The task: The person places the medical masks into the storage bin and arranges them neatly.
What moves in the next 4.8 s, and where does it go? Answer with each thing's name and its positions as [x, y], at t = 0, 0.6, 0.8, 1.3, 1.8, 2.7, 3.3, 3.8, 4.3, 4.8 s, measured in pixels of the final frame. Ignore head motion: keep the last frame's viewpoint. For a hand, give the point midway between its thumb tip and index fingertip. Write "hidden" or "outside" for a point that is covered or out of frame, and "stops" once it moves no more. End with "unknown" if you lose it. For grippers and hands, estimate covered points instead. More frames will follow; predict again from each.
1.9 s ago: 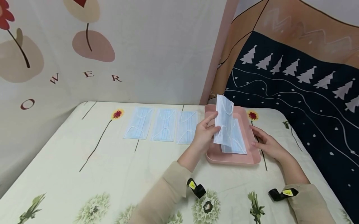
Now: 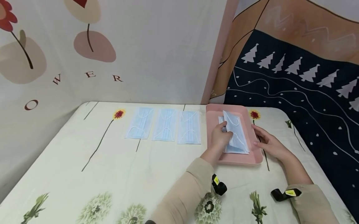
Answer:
left hand: [224, 127] [220, 132] [220, 132] [221, 132] [225, 128] [191, 119] [157, 118] [138, 116] [129, 116] [130, 117]

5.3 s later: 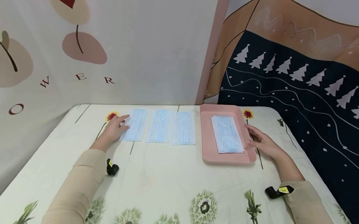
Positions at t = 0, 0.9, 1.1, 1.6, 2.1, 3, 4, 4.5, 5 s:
light blue medical mask: [134, 125] [134, 125] [134, 125] [133, 123] [136, 120] [158, 119] [189, 118] [210, 120] [221, 123]
left hand: [123, 121] [123, 121] [122, 121] [121, 119] [123, 116] [145, 114] [180, 111] [202, 114] [213, 117]

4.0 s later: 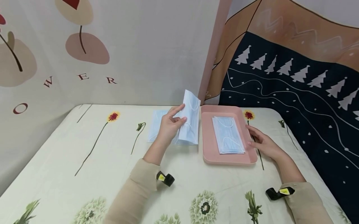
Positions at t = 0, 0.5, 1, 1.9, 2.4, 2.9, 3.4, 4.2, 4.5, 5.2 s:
light blue medical mask: [190, 118] [211, 121] [222, 123] [231, 130] [231, 131] [231, 133] stops
left hand: [181, 112] [203, 115] [214, 118] [221, 121] [219, 123] [219, 129] [216, 131] [217, 131] [219, 128] [208, 122]

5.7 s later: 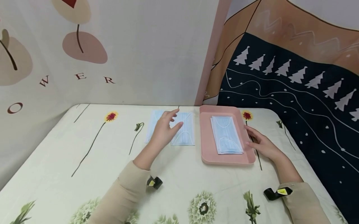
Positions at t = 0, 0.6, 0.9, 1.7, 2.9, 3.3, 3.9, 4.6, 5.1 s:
light blue medical mask: [156, 124] [156, 124] [156, 124] [156, 124] [159, 127] [159, 125] [161, 119] [175, 116] [196, 119]
left hand: [176, 116] [155, 117] [149, 118] [145, 123] [147, 124] [146, 122] [147, 116] [161, 114] [182, 117]

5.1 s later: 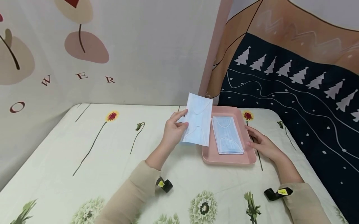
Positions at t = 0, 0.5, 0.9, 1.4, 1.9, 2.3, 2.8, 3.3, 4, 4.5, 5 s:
light blue medical mask: [197, 119] [217, 123] [225, 127] [229, 131] [229, 134] stops
left hand: [183, 117] [202, 120] [209, 124] [214, 128] [214, 130] [215, 134] [214, 134] [217, 131] [191, 119] [170, 121] [170, 126]

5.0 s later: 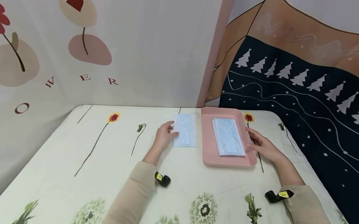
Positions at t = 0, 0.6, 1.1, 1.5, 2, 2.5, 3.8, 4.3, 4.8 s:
light blue medical mask: [185, 130] [186, 130] [185, 129] [184, 128] [183, 124] [187, 118] [219, 122] [225, 127] [231, 131]
left hand: [171, 127] [173, 129] [173, 128] [172, 126] [174, 121] [178, 116] [211, 120] [217, 123] [222, 125]

